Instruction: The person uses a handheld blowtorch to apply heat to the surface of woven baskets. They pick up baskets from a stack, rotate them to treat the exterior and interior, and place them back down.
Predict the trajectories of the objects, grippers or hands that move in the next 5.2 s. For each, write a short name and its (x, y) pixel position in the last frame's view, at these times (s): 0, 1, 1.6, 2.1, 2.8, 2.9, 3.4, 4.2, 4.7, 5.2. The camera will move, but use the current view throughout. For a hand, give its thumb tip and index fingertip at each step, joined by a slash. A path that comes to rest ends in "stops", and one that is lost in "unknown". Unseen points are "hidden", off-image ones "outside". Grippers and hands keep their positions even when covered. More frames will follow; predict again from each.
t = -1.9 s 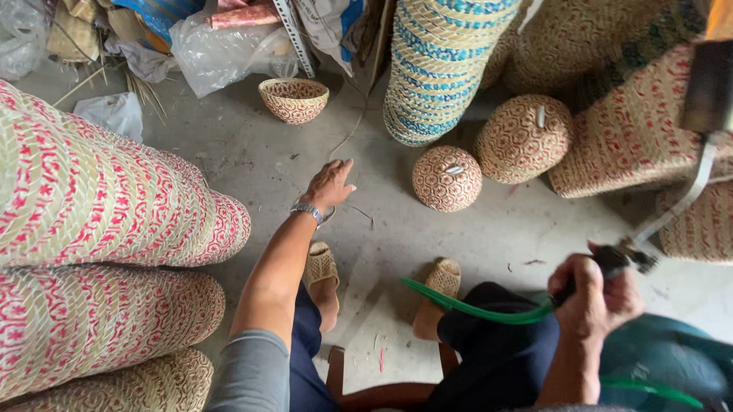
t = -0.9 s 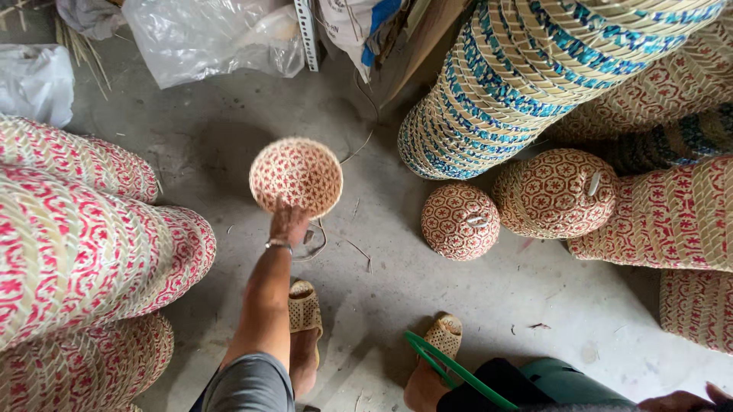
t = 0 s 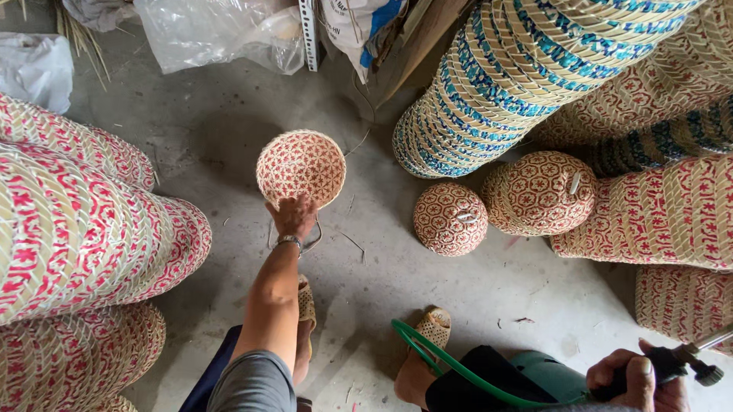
red-patterned woven dome basket: (301, 171) (298, 172) (330, 284) (274, 318) outside outside outside outside outside outside
gas blowtorch with green hose: (701, 346) (703, 332) outside outside outside outside outside outside outside outside
left hand: (314, 203)/(295, 192) (290, 204)/(284, 204) (346, 316)/(338, 297) (293, 345)/(266, 311) outside outside outside outside outside outside
right hand: (642, 364)/(644, 351) (640, 353)/(638, 346) (683, 395)/(664, 381) outside outside outside outside outside outside outside

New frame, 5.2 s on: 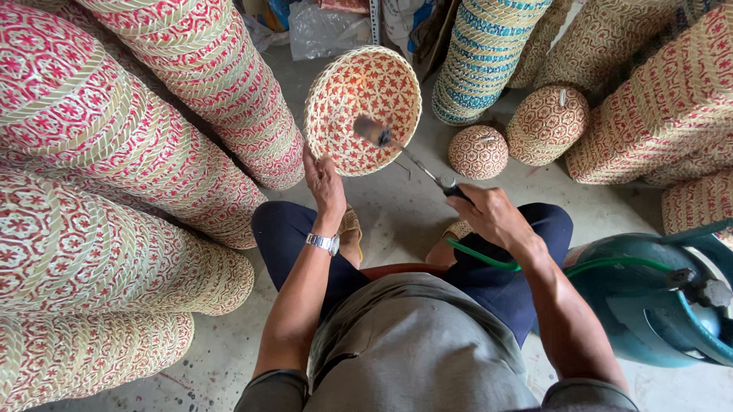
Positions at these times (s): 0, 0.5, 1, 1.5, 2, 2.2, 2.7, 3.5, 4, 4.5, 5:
red-patterned woven dome basket: (362, 111) (349, 110) (372, 123) (403, 161) (401, 159) (381, 145) (369, 128) (328, 142) (315, 122) (313, 112) (314, 107)
gas blowtorch with green hose: (417, 164) (427, 176) (408, 184) (482, 111) (474, 101) (466, 112) (434, 158) (456, 144) (444, 152) (447, 157) (454, 146)
left hand: (327, 156)/(315, 134) (322, 159)/(305, 139) (334, 160)/(333, 147) (350, 180)/(360, 174) (412, 223)/(416, 204) (374, 200)/(379, 192) (350, 184)/(358, 173) (269, 154)/(281, 153) (258, 156)/(276, 137) (264, 148)/(281, 129) (262, 130)/(272, 129)
right hand: (450, 204)/(460, 202) (463, 210)/(475, 210) (444, 214)/(451, 211) (462, 176)/(479, 182) (458, 162)/(470, 171) (482, 173)/(484, 183) (464, 195)/(474, 194) (495, 194)/(506, 214) (488, 197)/(499, 217) (483, 207)/(493, 226) (492, 191)/(500, 210)

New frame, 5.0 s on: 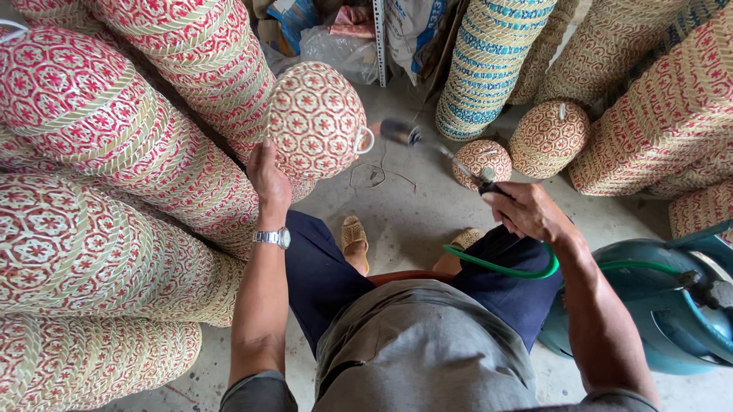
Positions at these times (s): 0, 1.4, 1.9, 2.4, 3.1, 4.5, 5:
red-patterned woven dome basket: (316, 121) (329, 131) (348, 136) (330, 125) (329, 127) (60, 146) outside
gas blowtorch with green hose: (450, 156) (440, 181) (443, 147) (460, 159) (463, 142) (502, 85) (491, 94)
left hand: (267, 143)/(276, 142) (291, 150)/(302, 136) (314, 143)/(323, 158) (280, 148)/(291, 141) (283, 143)/(293, 134) (19, 213)/outside outside
right hand: (487, 199)/(496, 217) (478, 210)/(488, 225) (493, 180)/(506, 200) (501, 193)/(512, 214) (502, 178)/(511, 199) (535, 144)/(536, 172) (520, 150)/(527, 173)

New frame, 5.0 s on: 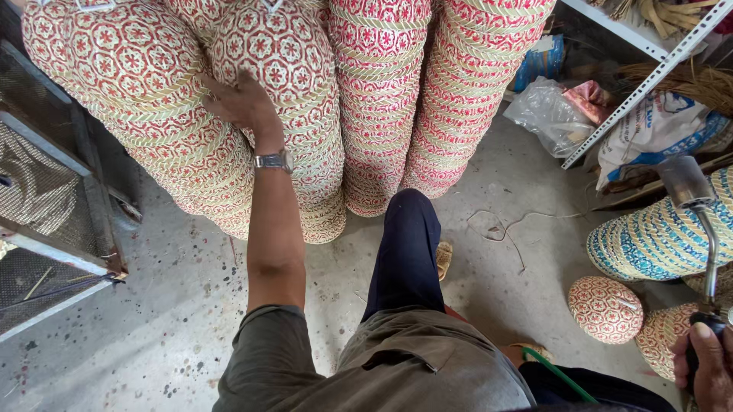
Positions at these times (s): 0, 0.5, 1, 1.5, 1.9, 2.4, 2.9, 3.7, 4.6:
red-patterned woven dome basket: (605, 309) (605, 309) (605, 309) (605, 309) (605, 309) (605, 309) (602, 297) (512, 270) (540, 117)
gas blowtorch with green hose: (711, 254) (701, 252) (702, 251) (706, 276) outside outside outside outside (621, 275)
left hand: (235, 65)/(201, 70) (298, 40)/outside (281, 39)/(230, 1) (424, 162)/(428, 122) (516, 241)/(532, 221) (577, 305)/(591, 294) (587, 313)/(606, 306) (500, 265)/(493, 251) (488, 135)/(479, 116)
right hand: (699, 326)/(684, 351) (695, 327)/(680, 354) (692, 329)/(677, 352) (677, 332)/(662, 350) (697, 330)/(687, 341) (719, 348)/(713, 350) (699, 360)/(695, 362) (714, 341)/(706, 346) (616, 342)/(603, 366)

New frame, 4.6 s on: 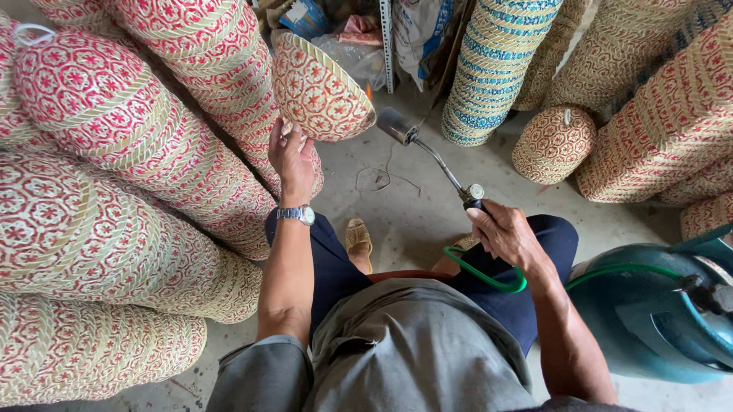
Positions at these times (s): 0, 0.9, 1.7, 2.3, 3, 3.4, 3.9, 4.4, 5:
red-patterned woven dome basket: (321, 89) (330, 99) (343, 132) (340, 146) (383, 169) (418, 206) (390, 167) (359, 139) (343, 134)
gas blowtorch with green hose: (442, 165) (460, 145) (445, 137) (448, 153) (459, 112) (460, 108) (429, 156) (403, 173) (415, 168)
left hand: (294, 129)/(281, 119) (270, 119)/(289, 99) (289, 131)/(307, 113) (284, 131)/(302, 116) (350, 167)/(375, 161) (372, 168)/(370, 144) (343, 180)/(350, 179) (338, 183)/(323, 165) (337, 187)/(321, 171)
right hand: (471, 212)/(479, 234) (486, 192)/(492, 218) (474, 192)/(483, 215) (488, 201)/(495, 226) (441, 176)/(453, 182) (463, 175)/(484, 174) (460, 197)/(470, 209) (426, 210)/(444, 214) (436, 212)/(449, 214)

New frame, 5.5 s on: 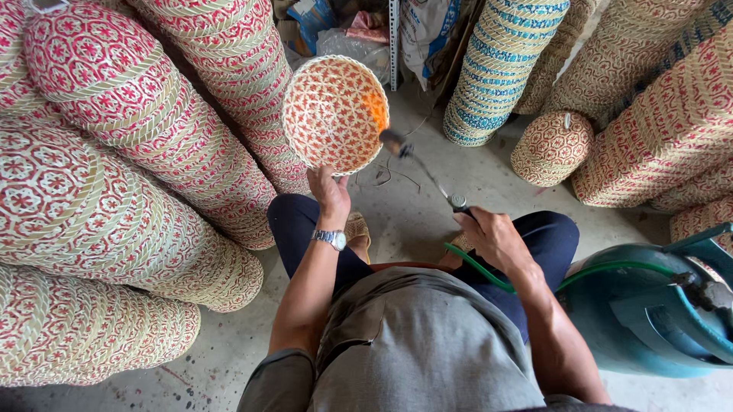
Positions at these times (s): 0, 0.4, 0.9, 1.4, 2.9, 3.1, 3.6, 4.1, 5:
red-patterned woven dome basket: (336, 116) (346, 115) (342, 105) (355, 113) (411, 175) (403, 158) (350, 134) (337, 123) (317, 100)
gas blowtorch with green hose: (432, 177) (450, 157) (444, 181) (468, 129) (476, 113) (473, 104) (471, 153) (462, 170) (440, 183)
left hand: (331, 168)/(319, 156) (331, 164)/(314, 151) (318, 149)/(310, 144) (322, 152)/(319, 148) (386, 180)/(372, 173) (425, 229)/(423, 207) (302, 145)/(312, 142) (290, 152)/(299, 132) (273, 139)/(282, 121)
right hand: (458, 217)/(468, 224) (478, 197)/(486, 222) (478, 206)/(487, 232) (496, 167)/(503, 199) (463, 169)/(473, 181) (458, 162)/(468, 174) (516, 196)/(521, 217) (498, 212)/(506, 233) (481, 213)/(492, 231)

